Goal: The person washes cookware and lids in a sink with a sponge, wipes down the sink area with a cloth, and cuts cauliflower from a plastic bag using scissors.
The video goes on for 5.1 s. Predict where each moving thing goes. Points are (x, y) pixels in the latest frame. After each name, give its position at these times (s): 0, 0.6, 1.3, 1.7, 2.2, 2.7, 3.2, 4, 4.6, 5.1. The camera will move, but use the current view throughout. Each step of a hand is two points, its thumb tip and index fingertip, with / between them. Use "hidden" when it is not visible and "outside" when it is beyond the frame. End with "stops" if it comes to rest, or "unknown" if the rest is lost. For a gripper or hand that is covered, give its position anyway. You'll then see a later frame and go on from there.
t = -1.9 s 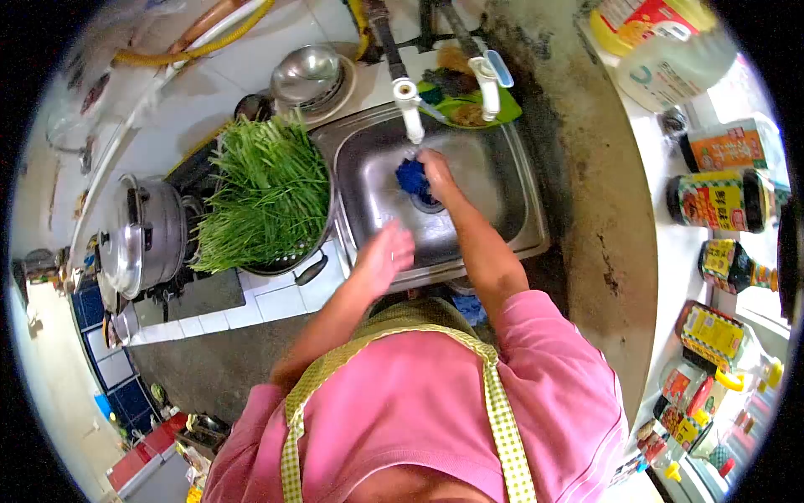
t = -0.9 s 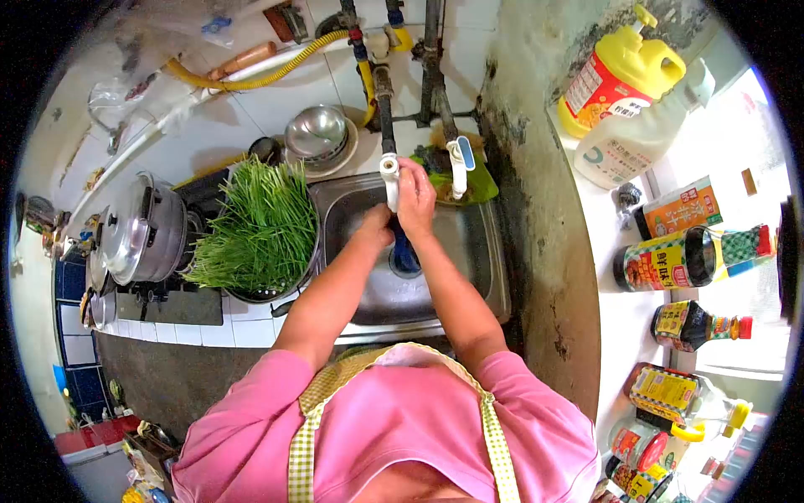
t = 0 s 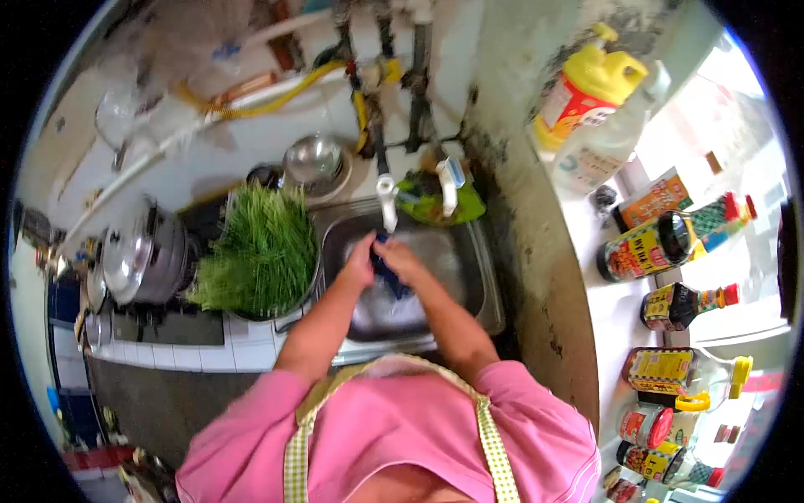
blue cloth: (388, 267) (387, 254) (396, 280) (394, 284) (383, 255) (403, 266) (406, 259) (409, 248) (388, 263) (389, 264)
left hand: (375, 231)/(389, 239) (372, 234)/(363, 227) (395, 252)/(406, 259) (391, 256)/(403, 260) (366, 236)/(386, 244) (391, 250)/(402, 254) (401, 266)/(394, 234) (410, 260)/(401, 246) (377, 259)/(394, 253) (406, 271)/(401, 265)
right hand: (375, 243)/(376, 253) (398, 236)/(418, 221) (391, 250)/(399, 255) (393, 248)/(401, 254) (367, 253)/(370, 254) (407, 243)/(401, 248) (397, 227)/(391, 233) (397, 249)/(394, 238) (402, 244)/(401, 237) (377, 224)/(382, 238)

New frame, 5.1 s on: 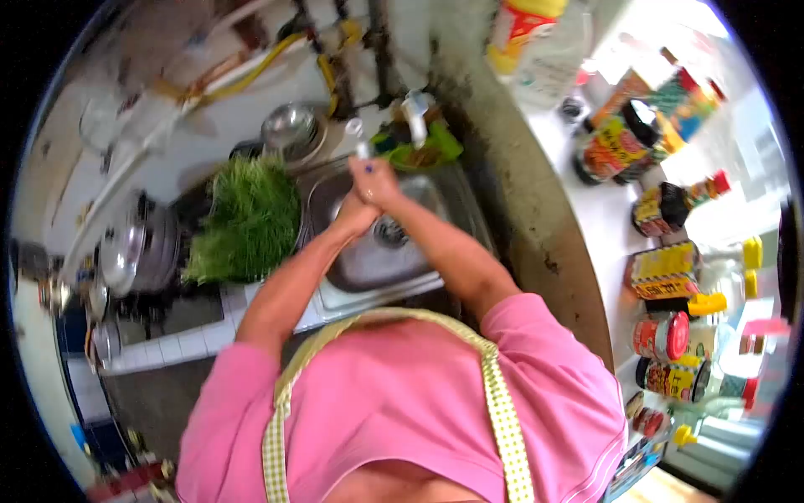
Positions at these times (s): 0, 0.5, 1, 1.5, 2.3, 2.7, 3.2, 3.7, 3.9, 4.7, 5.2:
blue cloth: (370, 207) (372, 212) (358, 229) (318, 169) (346, 132) stops
metal steamer pan of green chives: (247, 223) (247, 223) (247, 223) (247, 223) (247, 223) (247, 223) (247, 223) (260, 239) (267, 253) (308, 273) (329, 269)
yellow enamel bowl: hidden hidden hidden hidden hidden hidden hidden hidden hidden (217, 297) (240, 268)
left hand: (384, 204)/(380, 200) (375, 225)/(357, 214) (346, 231)/(350, 230) (344, 199)/(315, 184) (380, 217)/(382, 216) (367, 297)/(364, 285) (335, 359)/(330, 349) (332, 439)/(330, 438) (323, 435)/(321, 431) (219, 335)/(222, 321) (238, 300)/(242, 294)
right hand: (349, 162)/(358, 178) (364, 198)/(370, 198) (345, 220)/(342, 214) (298, 136)/(297, 126) (359, 115)/(357, 117) (361, 226)/(364, 228) (285, 216)/(299, 208) (310, 244)/(310, 241) (322, 250)/(322, 246) (385, 263)/(376, 248) (412, 269)/(404, 257)

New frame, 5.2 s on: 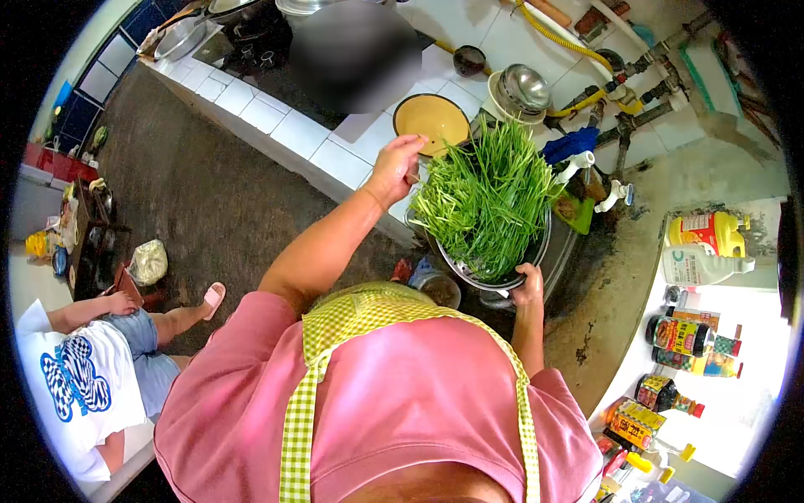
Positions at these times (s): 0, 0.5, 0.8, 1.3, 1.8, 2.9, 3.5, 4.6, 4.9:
metal steamer pan of green chives: (486, 205) (489, 199) (446, 119) (441, 109) (433, 117) (427, 116) (427, 116) hidden hidden
left hand: (419, 142)/(423, 141) (372, 199)/(366, 192) (404, 143)/(404, 146) (409, 156)/(410, 149) (370, 151)/(368, 143) (320, 292)/(312, 291) (271, 365)/(267, 355) (167, 259)/(170, 272) (149, 231)/(152, 240)
right hand: (519, 267)/(519, 254) (517, 258)/(520, 253) (485, 172)/(484, 166) (472, 155)/(474, 151) (478, 159)/(484, 155) (453, 252)/(454, 249) (297, 300)/(294, 294) (164, 165)/(167, 163) (176, 145)/(180, 145)

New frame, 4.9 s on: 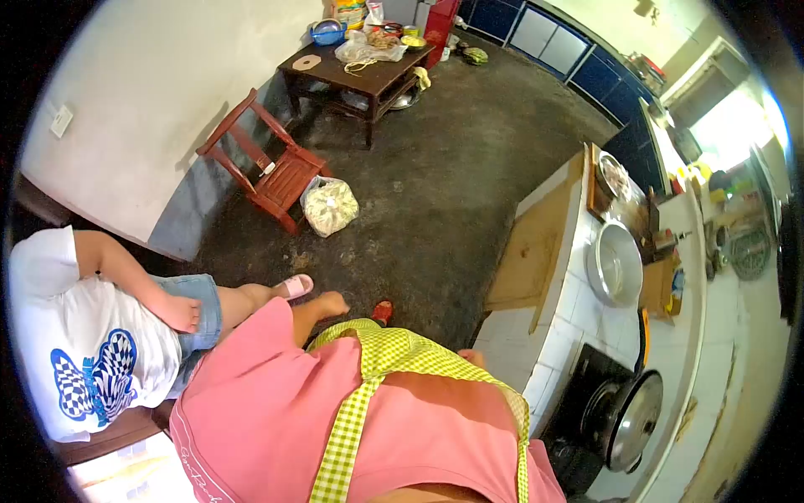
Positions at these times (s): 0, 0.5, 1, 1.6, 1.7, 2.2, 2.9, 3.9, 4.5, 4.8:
black scissors: hidden hidden (386, 20) (386, 20) (386, 20) (386, 20) (379, 20) (384, 57) (362, 120) (347, 159)
left hand: (347, 310)/(337, 310) (422, 229)/(414, 230) (440, 181)/(432, 186) (406, 91)/(404, 97) (398, 91)/(397, 97) (394, 110)/(395, 115) (420, 81)/(423, 86) (466, 138)/(467, 142) (464, 155)/(466, 158) (446, 151)/(447, 153)
right hand: (457, 358)/(457, 356) (496, 284)/(496, 287) (520, 190)/(519, 194) (478, 99)/(477, 102) (466, 85)/(465, 88) (399, 25)/(400, 27) (386, 23)/(382, 17) (383, 59)/(390, 57) (362, 120)/(355, 121) (346, 158)/(338, 161)

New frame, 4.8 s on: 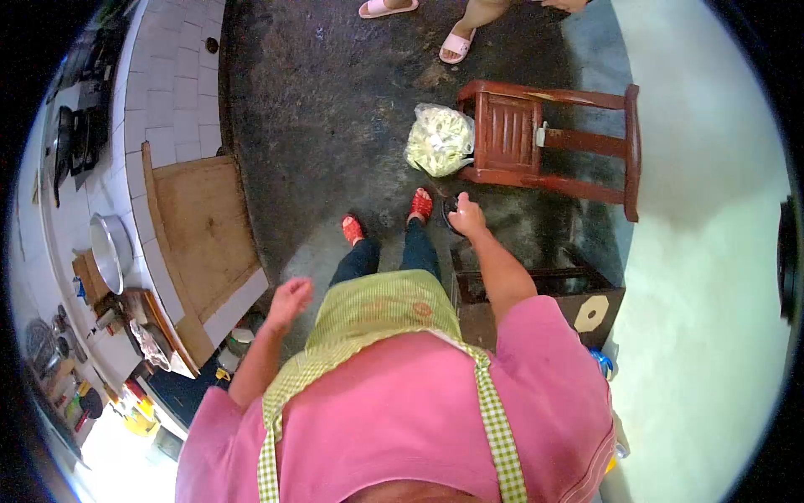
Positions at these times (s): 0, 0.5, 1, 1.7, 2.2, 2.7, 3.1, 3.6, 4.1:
black scissors: (451, 211) (453, 132) (445, 132) (374, 131) (159, 171) hidden hidden hidden (30, 286)
plastic bag of cauliflower: (440, 140) (440, 140) (432, 142) (390, 167) (242, 199) (113, 230) (84, 240) (86, 263) (102, 245)
left hand: (307, 285)/(311, 285) (308, 316)/(310, 319) (311, 307)/(314, 311) (311, 325)/(316, 326) (188, 310)/(196, 306) (121, 273)/(137, 263) (115, 258)/(120, 250) (114, 278)/(120, 271) (103, 295)/(109, 288)
right hand: (453, 213)/(462, 203) (456, 146)/(465, 138) (449, 145)/(459, 136) (382, 152)/(388, 141) (159, 181)/(163, 185) (35, 261)/(27, 248) unknown

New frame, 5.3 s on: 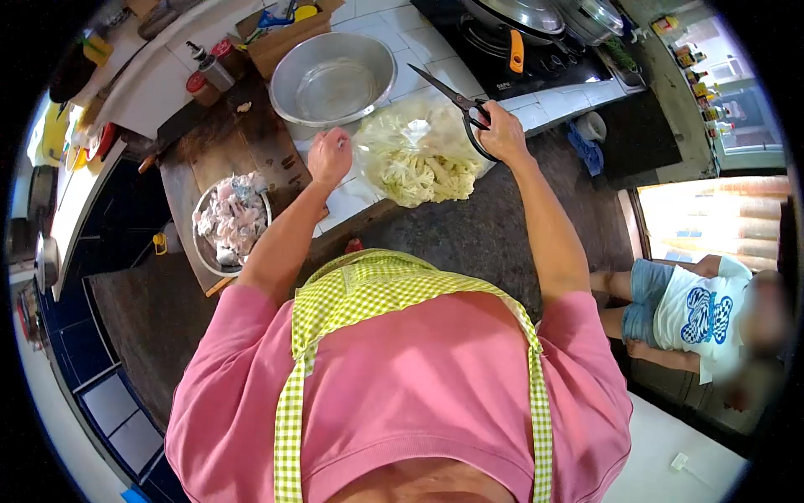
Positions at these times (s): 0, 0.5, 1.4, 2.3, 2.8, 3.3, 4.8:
black scissors: (465, 106) (455, 109) (424, 119) (446, 83) (453, 189) (449, 187) (458, 172)
plastic bag of cauliflower: (418, 157) (417, 158) (410, 156) (416, 147) (429, 146) stops
left hand: (346, 140)/(346, 138) (382, 178)/(390, 150) (372, 176)/(378, 160) (345, 158)/(348, 153) (402, 163)/(391, 139) (400, 159)/(391, 142) (395, 154)/(389, 139)
right hand: (481, 127)/(484, 114) (474, 128)/(478, 112) (443, 129)/(445, 115) (458, 109)/(464, 100) (460, 190)/(450, 213) (458, 185)/(446, 211) (463, 163)/(464, 197)

